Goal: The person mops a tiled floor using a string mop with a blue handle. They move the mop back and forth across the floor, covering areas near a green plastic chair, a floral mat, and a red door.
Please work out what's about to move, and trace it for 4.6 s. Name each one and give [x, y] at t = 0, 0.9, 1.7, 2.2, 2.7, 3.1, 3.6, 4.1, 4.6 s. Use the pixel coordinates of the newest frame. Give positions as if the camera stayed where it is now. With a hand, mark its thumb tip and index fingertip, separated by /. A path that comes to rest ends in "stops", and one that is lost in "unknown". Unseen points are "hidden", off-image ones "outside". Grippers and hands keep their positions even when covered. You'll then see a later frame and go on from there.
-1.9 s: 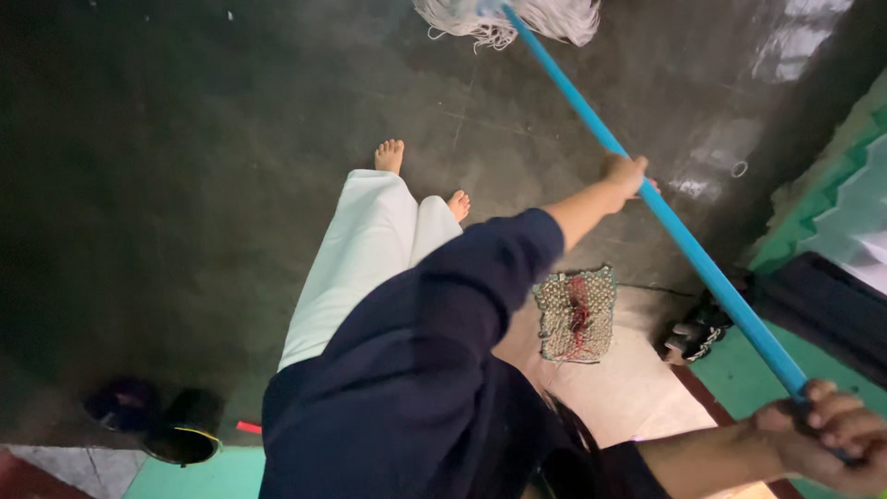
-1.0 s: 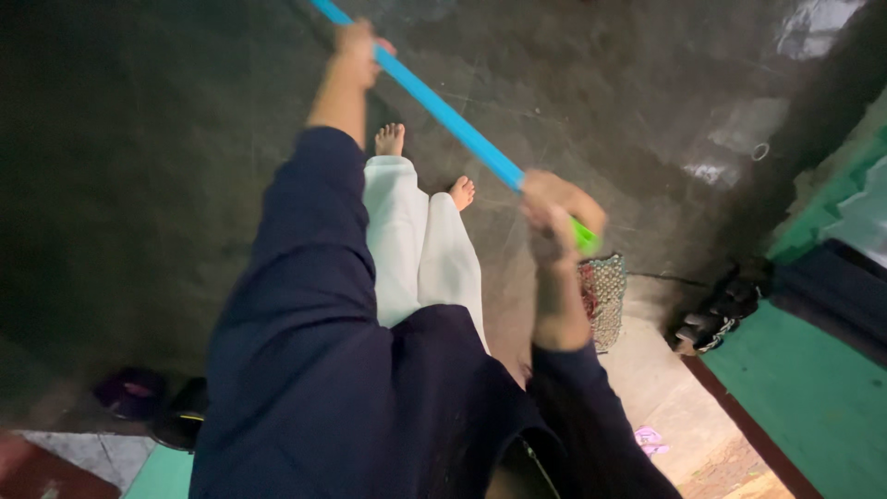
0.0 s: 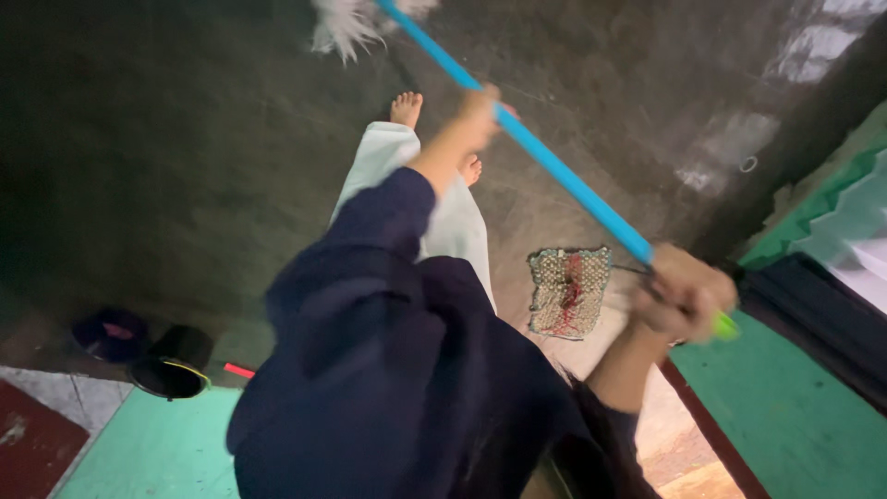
string mop with blue handle: [493, 108] [563, 203] [408, 145] [332, 145] [560, 307] [596, 336] [437, 244] [358, 217] [578, 324]
left hand: [497, 82]/[504, 93] [563, 171]/[569, 178] [413, 107]/[420, 115] [332, 104]/[331, 107] [557, 261]/[557, 266] [598, 293]/[599, 301] [446, 179]/[451, 182] [362, 158]/[359, 157] [574, 284]/[572, 285]
right hand: [700, 292]/[687, 306] [710, 414]/[732, 423] [564, 315]/[564, 322] [459, 295]/[464, 301] outside outside [549, 395]/[547, 391] [438, 348]/[447, 349] outside

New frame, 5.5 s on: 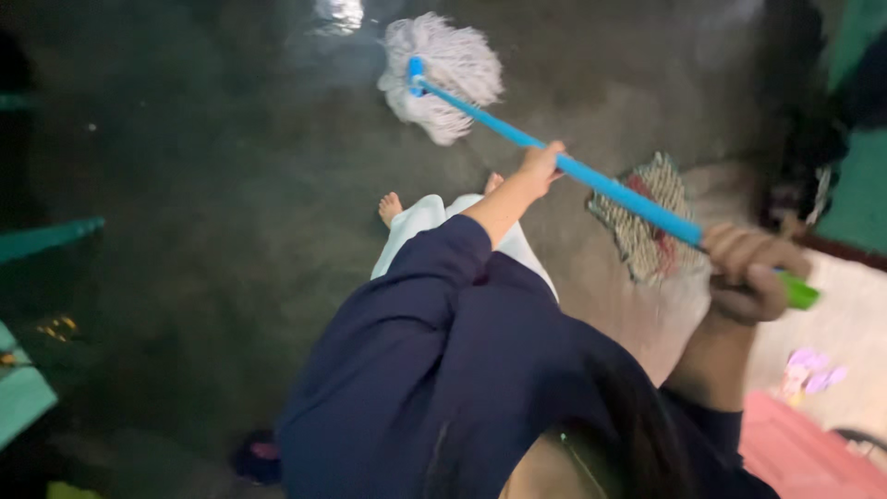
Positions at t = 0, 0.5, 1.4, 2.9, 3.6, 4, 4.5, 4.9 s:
string mop with blue handle: [549, 157] [284, 120] [21, 6] outside outside outside outside outside
left hand: [565, 141]/[566, 148] [317, 88]/[312, 92] [132, 12]/[121, 1] outside outside outside outside outside
right hand: [759, 271]/[751, 277] [343, 199]/[356, 207] outside outside outside outside unknown

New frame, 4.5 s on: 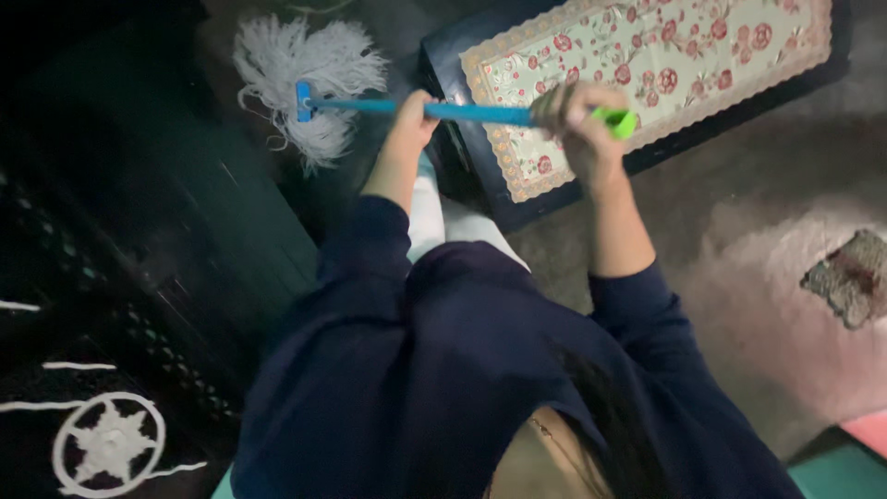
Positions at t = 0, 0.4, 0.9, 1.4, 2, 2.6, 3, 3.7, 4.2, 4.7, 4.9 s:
string mop with blue handle: [425, 109] outside outside [349, 1] outside outside outside outside outside outside outside
left hand: [431, 88]/[430, 90] outside outside [370, 25]/[368, 31] outside outside outside outside [431, 28]/[428, 34] outside outside
right hand: [574, 114]/[574, 127] outside outside outside outside outside outside outside outside outside outside

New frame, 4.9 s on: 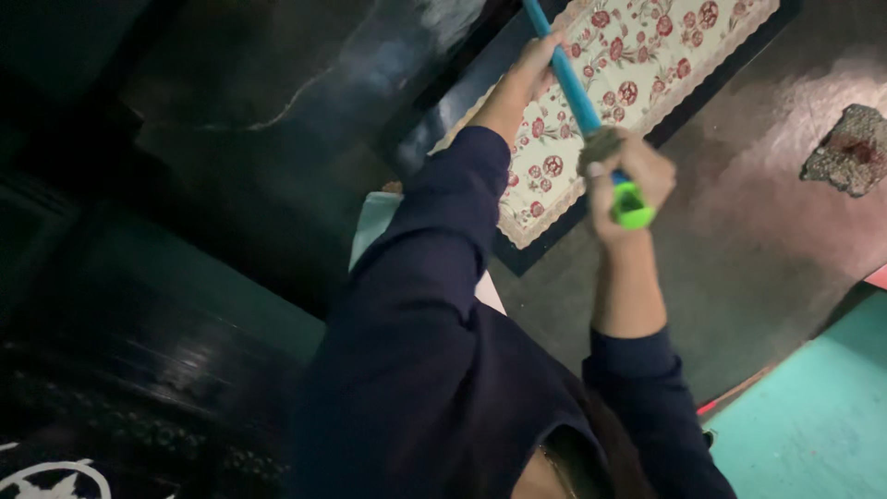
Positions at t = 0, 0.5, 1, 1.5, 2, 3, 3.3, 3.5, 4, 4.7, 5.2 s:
string mop with blue handle: [554, 53] [533, 103] [533, 106] [522, 37] outside [464, 43] outside outside [487, 58] outside [540, 85]
left hand: [571, 27]/[574, 40] [538, 85]/[522, 89] [530, 90]/[521, 89] [543, 49]/[522, 37] [384, 66]/[368, 45] [509, 104]/[483, 75] [466, 37]/outside outside [507, 222]/[491, 178] [522, 47]/[510, 3] [541, 123]/[530, 119]
right hand: [597, 158]/[603, 173] [773, 188]/[751, 205] [681, 238]/[677, 241] [612, 184]/[623, 158] [510, 17]/outside [545, 259]/[554, 248] [461, 130]/[472, 127] [465, 52]/[477, 38] [506, 273]/[522, 248] [497, 97]/[507, 84] [571, 291]/[592, 215]

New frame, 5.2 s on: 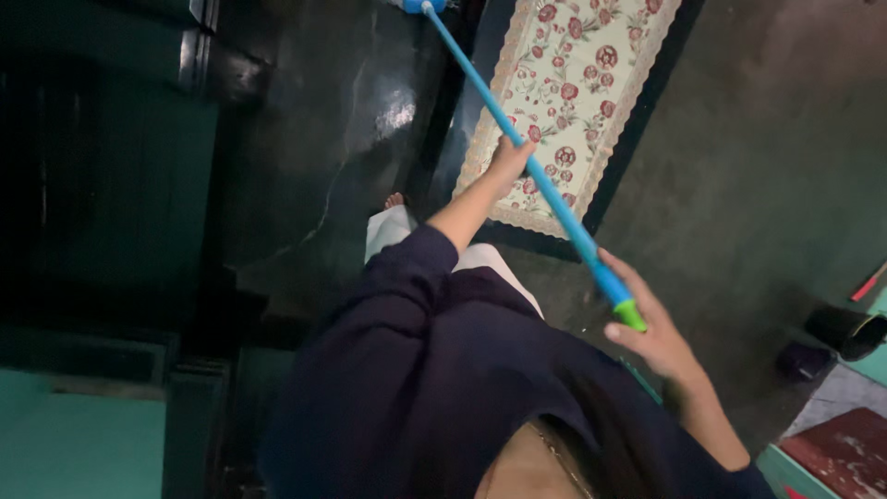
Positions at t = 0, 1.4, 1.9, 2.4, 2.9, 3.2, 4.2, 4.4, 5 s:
string mop with blue handle: [513, 136] [426, 215] [418, 167] [467, 85] [355, 257] [410, 275] [325, 205] [353, 202] [396, 217]
left hand: [533, 144]/[522, 142] [436, 189]/[446, 192] [443, 122]/[448, 131] [424, 63]/[430, 72] [364, 205]/[368, 209] [416, 225]/[419, 228] [362, 204]/[331, 202] [419, 213]/[385, 212] [476, 232]/[446, 236]
right hand: [602, 329]/[596, 254] [603, 227]/[587, 216] [617, 220]/[625, 223] [569, 124]/[579, 130] [493, 327]/[504, 318] [604, 395]/[539, 327] [428, 247]/[435, 248] [483, 256]/[486, 258] [521, 299]/[521, 293]

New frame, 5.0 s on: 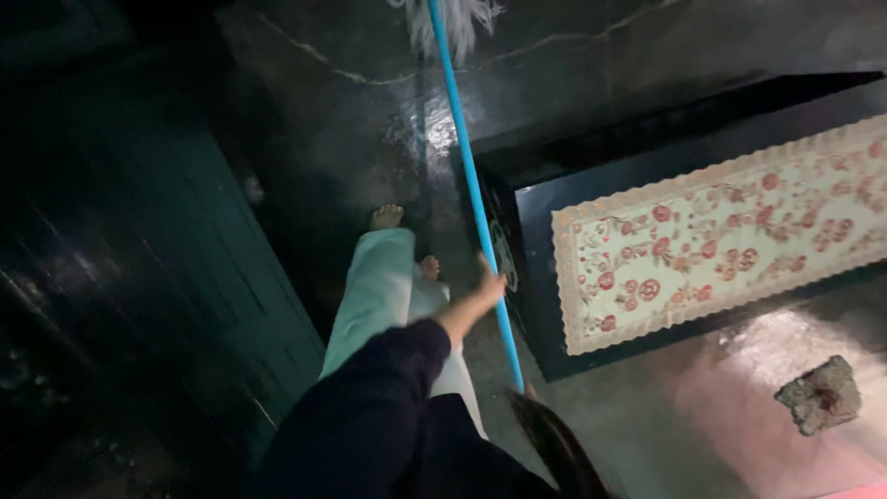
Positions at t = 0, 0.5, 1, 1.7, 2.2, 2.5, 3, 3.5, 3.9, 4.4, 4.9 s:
string mop with blue handle: [468, 166] [334, 75] [400, 212] [324, 85] [391, 234] [380, 177] [394, 77] [453, 157] [478, 229] [391, 105] [456, 292]
left hand: [510, 263]/[478, 235] [355, 110]/[325, 80] [465, 336]/[437, 310] [352, 121]/[315, 87] [463, 354]/[447, 337] [451, 281]/[420, 254] [417, 110]/[383, 69] [488, 271]/[460, 228] [525, 338]/[491, 298] [410, 158]/[385, 120] [505, 317]/[476, 299]
right hand: [487, 363]/[487, 357] [383, 221]/[390, 226] [483, 408]/[491, 392] [382, 235]/[393, 241] [484, 421]/[488, 419] [472, 353]/[462, 363] [433, 221]/[426, 226] [506, 392]/[495, 396] [505, 422]/[500, 435] [441, 301]/[446, 311] outside

